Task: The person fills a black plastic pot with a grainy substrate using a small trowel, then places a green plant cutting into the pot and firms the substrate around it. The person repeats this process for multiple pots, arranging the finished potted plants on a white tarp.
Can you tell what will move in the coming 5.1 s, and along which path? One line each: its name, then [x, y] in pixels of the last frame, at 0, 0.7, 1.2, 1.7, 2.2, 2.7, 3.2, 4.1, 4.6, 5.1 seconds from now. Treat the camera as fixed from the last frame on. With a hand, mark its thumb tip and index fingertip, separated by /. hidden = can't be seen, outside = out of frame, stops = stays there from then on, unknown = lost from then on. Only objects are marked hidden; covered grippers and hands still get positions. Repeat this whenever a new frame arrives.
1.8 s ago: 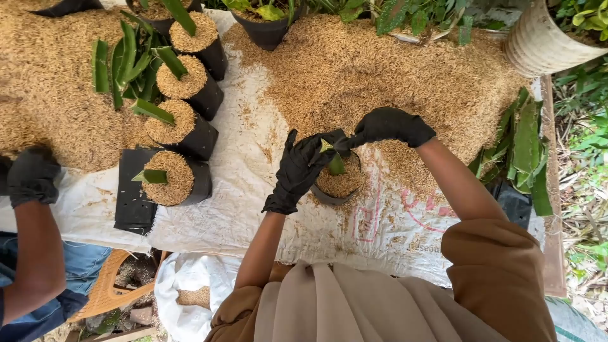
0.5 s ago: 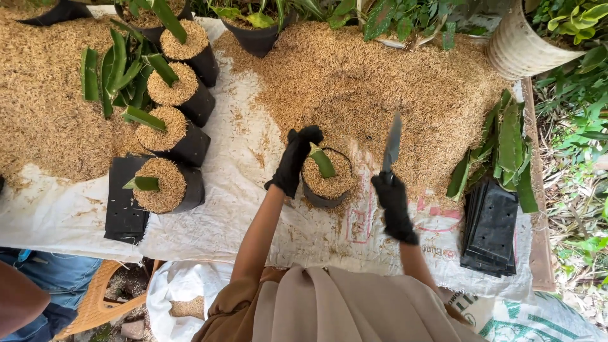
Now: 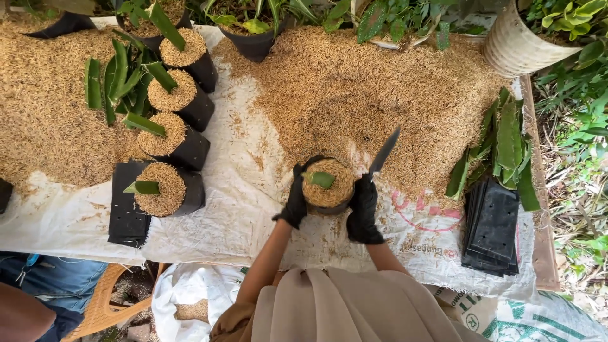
small black trowel: [381, 157] [363, 191] [361, 196] [362, 196] [370, 195] [366, 210] [401, 161] [400, 167] [377, 198] [388, 166]
left hand: [306, 166]/[324, 161] [335, 217]/[317, 178] [336, 195]/[328, 185] [345, 192]/[322, 182] [345, 194]/[327, 183] [337, 202]/[334, 191] [286, 184]/[297, 165] [270, 184]/[274, 169] [300, 185]/[294, 177] [310, 173]/[304, 163]
right hand: [366, 178]/[357, 182] [369, 220]/[376, 201] [369, 226]/[382, 205] [374, 206]/[386, 193] [383, 221]/[392, 215] [382, 229]/[400, 242] [368, 191]/[376, 190] [362, 183]/[368, 183] [387, 215]/[393, 208] [396, 176]/[401, 177]

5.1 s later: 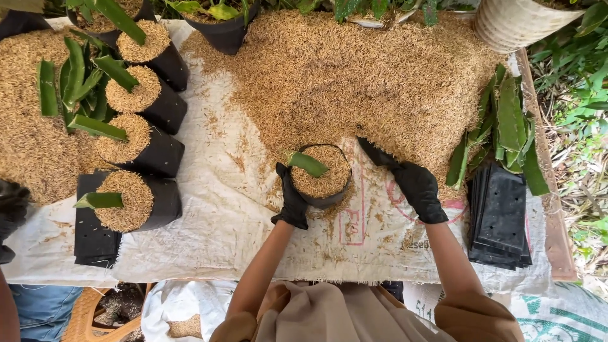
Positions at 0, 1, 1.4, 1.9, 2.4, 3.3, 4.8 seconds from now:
black pot with husks and green cutting: [321, 176] [327, 180] [327, 179] [328, 179] [325, 181] [324, 176] [332, 182]
small black trowel: [382, 158] [369, 163] [376, 159] [360, 161] [353, 169] [354, 163] [368, 156]
left hand: [296, 172]/[290, 161] [292, 173]/[287, 158] [292, 169]/[294, 154] [298, 168]/[291, 153] [302, 159]/[293, 143] [301, 170]/[294, 152] [331, 160]/[305, 136]
right hand: [391, 169]/[397, 169] [391, 184]/[399, 175] [394, 175]/[412, 166] [381, 183]/[393, 173] [366, 187]/[382, 190] [362, 195]/[362, 179] [390, 171]/[396, 169]

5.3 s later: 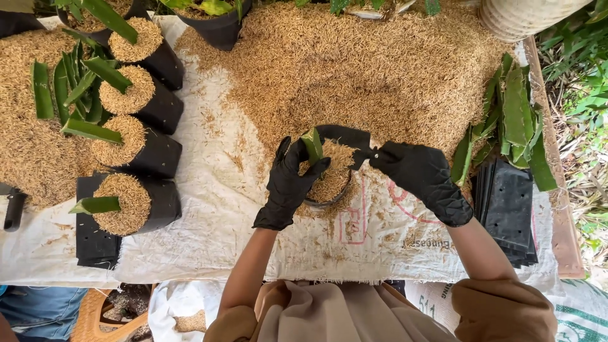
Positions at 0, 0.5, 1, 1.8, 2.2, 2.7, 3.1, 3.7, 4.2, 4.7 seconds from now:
small black trowel: [351, 147] [359, 147] [357, 162] [337, 142] [354, 119] [358, 179] [376, 179] [345, 204] [380, 202] [388, 166]
left hand: [325, 157]/[298, 131] [323, 158]/[301, 135] [324, 158]/[312, 137] [304, 144]/[297, 130] [302, 150]/[288, 131] [331, 183]/[315, 152] [312, 181]/[302, 151] [338, 202]/[292, 164] [342, 195]/[290, 157] [339, 205]/[292, 161]
right hand: [377, 160]/[382, 148] [380, 173]/[392, 165] [381, 183]/[389, 180] [352, 135]/[349, 124] [373, 136]/[381, 138] [372, 212]/[386, 211] [395, 210]/[411, 209] [372, 233]/[380, 219] [412, 247]/[412, 217] [395, 190]/[404, 183]

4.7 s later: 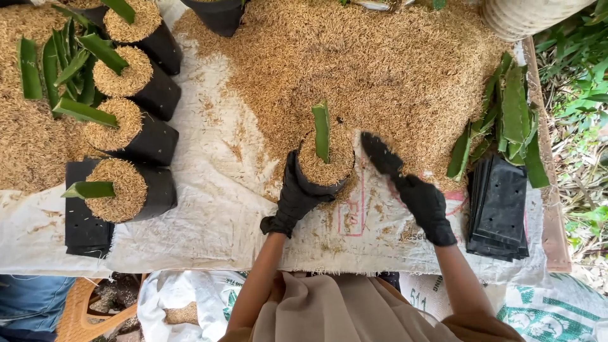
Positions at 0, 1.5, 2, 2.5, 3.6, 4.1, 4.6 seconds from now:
black pot with husks and green cutting: [326, 162] [323, 163] [325, 160] [324, 162] [327, 161] [312, 166] [313, 172]
small black trowel: [386, 160] [376, 189] [388, 198] [389, 174] [377, 200] [369, 145] [355, 160]
left hand: [337, 197]/[291, 152] [333, 196]/[294, 153] [334, 194]/[293, 150] [333, 195]/[293, 150] [261, 144]/[291, 124] [289, 170]/[295, 160] [306, 193]/[278, 165]
right hand: [393, 184]/[402, 177] [411, 208]/[418, 199] [454, 211]/[428, 198] [423, 203]/[425, 201] [350, 214]/[353, 216] [344, 162]/[337, 161] [374, 181]/[374, 174]

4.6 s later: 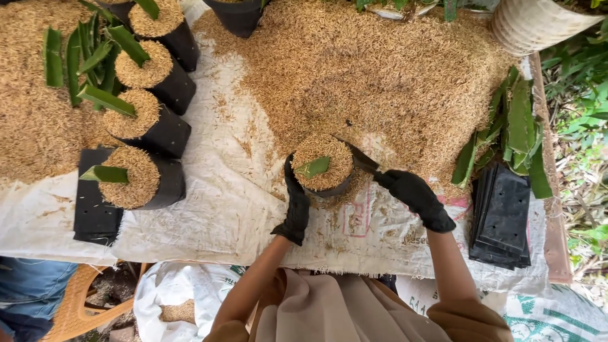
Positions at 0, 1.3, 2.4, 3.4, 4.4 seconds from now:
small black trowel: [363, 161] [384, 135] [388, 135] [370, 198] [363, 201]
left hand: [315, 186]/[288, 159] [346, 188]/[299, 136] [344, 187]/[297, 137] [329, 191]/[296, 142] [322, 218]/[293, 162]
right hand: [381, 182]/[381, 176] [412, 156]/[416, 146] [400, 150]/[411, 145] [410, 220]/[405, 201] [422, 201]/[409, 196]

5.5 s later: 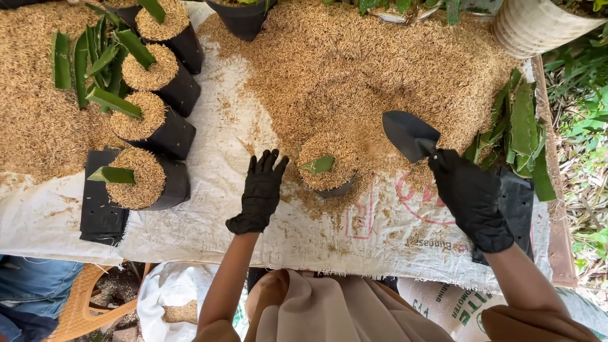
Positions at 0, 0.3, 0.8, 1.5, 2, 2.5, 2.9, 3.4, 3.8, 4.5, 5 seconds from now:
black pot with husks and green cutting: [329, 165] [329, 165] [329, 165] [329, 165] [329, 165] [330, 165] [328, 166] [328, 165] [329, 163] [293, 119] [226, 51]
small black trowel: [416, 140] [375, 168] [372, 161] [387, 146] [361, 199] [359, 200] [405, 194] [392, 185] [392, 185] [392, 185] hidden
left hand: [276, 177]/[286, 156] [309, 174]/[296, 147] [332, 168]/[307, 151] [299, 173]/[292, 152] [336, 197]/[296, 158] [338, 197]/[301, 174] [334, 198]/[296, 156] [315, 198]/[290, 146] [327, 200]/[306, 134] [279, 154]/[260, 95] [251, 88]/[193, 42]
right hand: [431, 159]/[438, 159] [393, 197]/[400, 189] [402, 186]/[402, 177] [418, 168]/[422, 162] [393, 222]/[398, 202] [393, 227]/[395, 202] [426, 230]/[424, 217] [395, 209]/[413, 196] [322, 192]/[355, 151] [326, 101]/[296, 121] [230, 58]/[250, 27]

